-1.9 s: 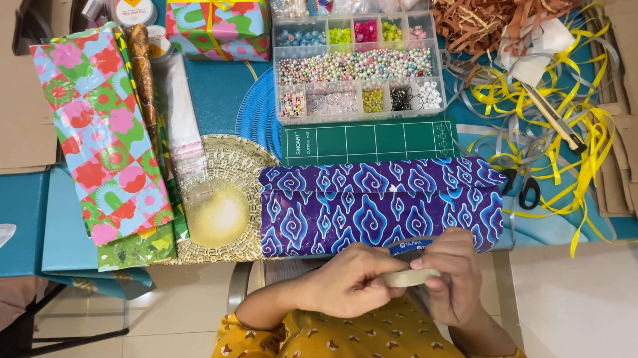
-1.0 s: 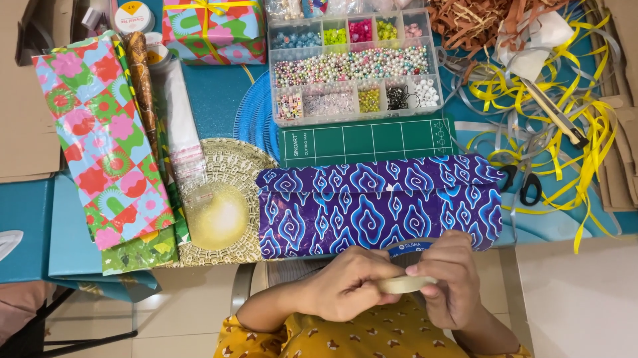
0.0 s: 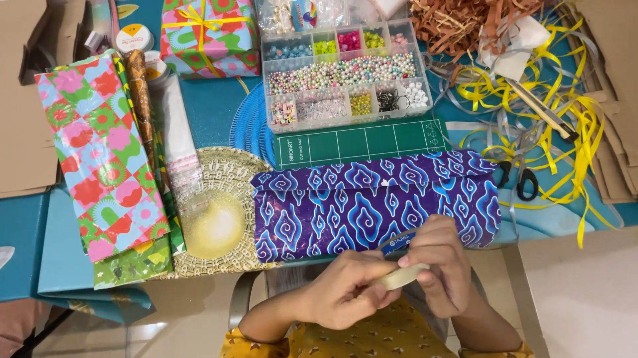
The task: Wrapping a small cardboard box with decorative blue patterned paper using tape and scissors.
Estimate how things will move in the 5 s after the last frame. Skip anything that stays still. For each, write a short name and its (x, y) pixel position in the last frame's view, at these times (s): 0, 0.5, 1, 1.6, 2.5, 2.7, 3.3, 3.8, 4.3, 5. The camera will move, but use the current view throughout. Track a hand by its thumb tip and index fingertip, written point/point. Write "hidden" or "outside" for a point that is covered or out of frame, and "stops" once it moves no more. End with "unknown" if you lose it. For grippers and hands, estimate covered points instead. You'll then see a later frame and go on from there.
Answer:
roll of clear tape: (402, 268) (394, 282) (396, 252) (392, 248) (410, 300) (400, 305) (374, 308) (378, 311) (393, 315) (363, 276)
left hand: (386, 287)/(385, 305) outside/(396, 216) (425, 282)/(417, 213) (417, 263)/(416, 210) (436, 340)/(430, 246) (427, 325)/(424, 260) (380, 260)/(407, 246) (391, 264)/(414, 248) (396, 280)/(433, 263) (352, 244)/(409, 247)
right hand: (426, 273)/(402, 260) (438, 264)/(408, 274) (430, 275)/(438, 266) (421, 261)/(424, 252) (447, 282)/(433, 274) (472, 296)/(462, 290) (418, 277)/(406, 257) (414, 275)/(414, 269) (431, 255)/(436, 255) (523, 175)/(531, 173)

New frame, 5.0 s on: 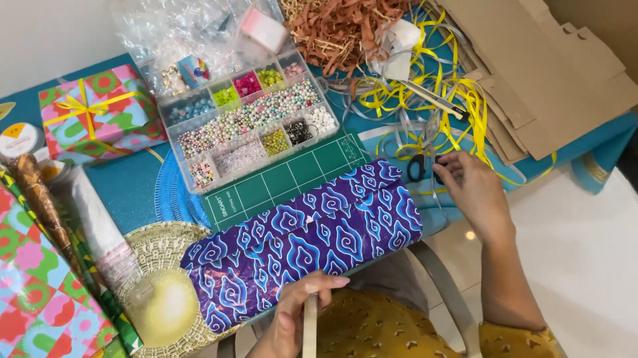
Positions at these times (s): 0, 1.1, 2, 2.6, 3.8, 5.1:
roll of clear tape: (310, 326) (326, 340) (332, 342) (334, 327) (434, 133) (434, 133)
black-handled scissors: (429, 157) (410, 291) (386, 312) (452, 152) (431, 165) (431, 165)
left hand: (283, 310)/(344, 283) outside/(353, 284) outside/(355, 284) (344, 356)/(331, 253) (319, 288)/(290, 260) (317, 294)/(287, 199)
right hand: (435, 170)/(441, 165) (422, 327)/(399, 288) (395, 323)/(378, 316) (449, 165)/(463, 146) (396, 205)/(387, 201) (353, 281)/(296, 191)

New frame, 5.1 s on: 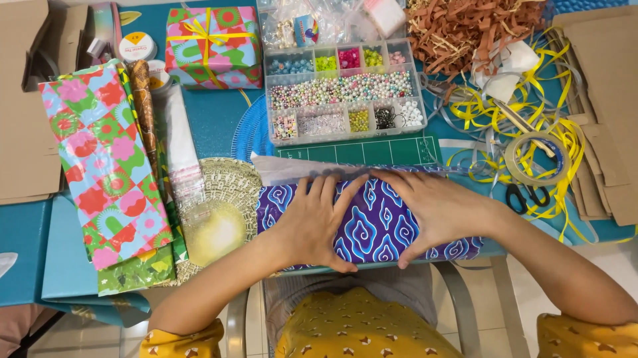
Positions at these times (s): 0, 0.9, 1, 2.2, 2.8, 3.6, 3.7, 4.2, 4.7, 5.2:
box in blue patterned wrapping paper: (369, 219) (370, 220) (369, 221) (372, 224) (375, 226) (375, 229) (376, 230) (381, 227) stops
left hand: (358, 273)/(363, 175) (389, 271)/(376, 196) (389, 272)/(376, 196) (390, 278)/(377, 190) (391, 279)/(377, 186) (401, 269)/(376, 228) (402, 270)/(380, 233) (399, 277)/(369, 218) (398, 273)/(379, 222) (397, 277)/(365, 211)
right hand: (400, 273)/(372, 171) (372, 187)/(366, 180) (372, 186)/(368, 184) (374, 211)/(375, 196) (370, 148)/(368, 126) (390, 207)/(372, 207) (387, 215)/(371, 211) (404, 241)/(394, 217) (379, 237)/(375, 223) (404, 231)/(404, 228)

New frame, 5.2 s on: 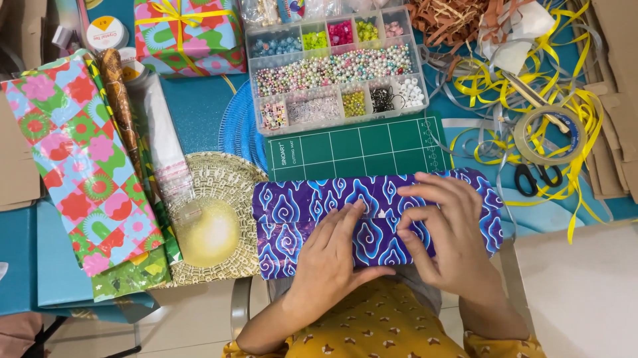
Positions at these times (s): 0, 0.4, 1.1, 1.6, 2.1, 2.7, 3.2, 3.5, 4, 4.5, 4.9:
left hand: (397, 274)/(360, 206) (397, 272)/(360, 215) (397, 273)/(361, 222) (398, 272)/(362, 221) (393, 292)/(363, 224) (266, 201)/(245, 170) (377, 281)/(365, 233) (383, 281)/(360, 215) (388, 277)/(363, 188) (383, 264)/(360, 180) (383, 260)/(356, 192)
right hand: (403, 229)/(403, 224) (380, 216)/(384, 212) (372, 212)/(376, 208) (369, 211)/(377, 205) (420, 177)/(433, 150) (476, 183)/(497, 162) (377, 216)/(389, 201) (375, 192)/(385, 189) (374, 186)/(379, 187) (372, 185)/(373, 182) (368, 190)/(371, 190)

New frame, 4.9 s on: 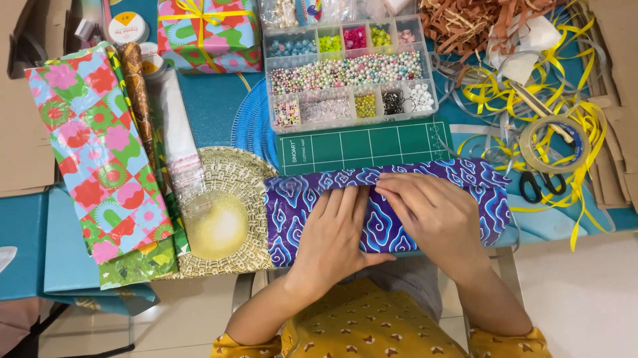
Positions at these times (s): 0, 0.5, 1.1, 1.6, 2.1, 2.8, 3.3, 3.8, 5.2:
box in blue patterned wrapping paper: (386, 212) (388, 211) (386, 211) (386, 210) (386, 213) (362, 207) (365, 209) (358, 210) (350, 208)
left hand: (386, 258)/(363, 191) (381, 256)/(358, 220) (380, 254)/(356, 220) (383, 274)/(354, 226) (277, 192)/(235, 158) (259, 192)/(244, 178) (272, 204)/(254, 185) (245, 202)/(204, 179) (416, 257)/(418, 204)
right hand: (378, 186)/(380, 185) (379, 216)/(378, 208) (377, 216)/(375, 209) (393, 278)/(393, 271) (501, 171)/(513, 158) (461, 180)/(473, 169) (451, 189)/(463, 168) (436, 191)/(457, 166) (405, 255)/(415, 231)

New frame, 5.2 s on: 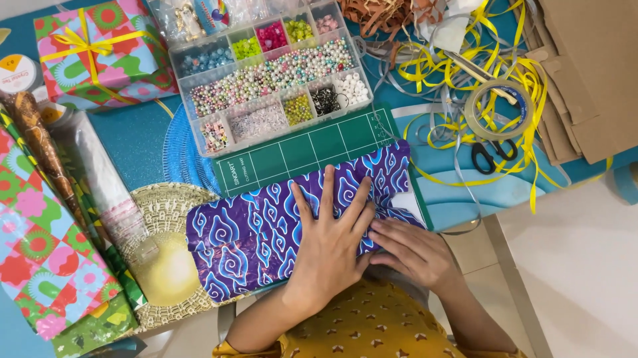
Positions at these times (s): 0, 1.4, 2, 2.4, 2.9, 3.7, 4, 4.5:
left hand: (380, 257)/(371, 203) (382, 255)/(372, 203) (396, 249)/(370, 200) (398, 250)/(374, 200) (391, 262)/(371, 198) (393, 259)/(373, 232) (391, 257)/(384, 222) (395, 254)/(366, 230)
right hand: (369, 258)/(372, 234) (420, 211)/(418, 206) (368, 168)/(367, 165) (388, 154)/(391, 155) (375, 278)/(377, 209) (406, 241)/(398, 235) (383, 262)/(384, 227) (393, 246)/(392, 236)

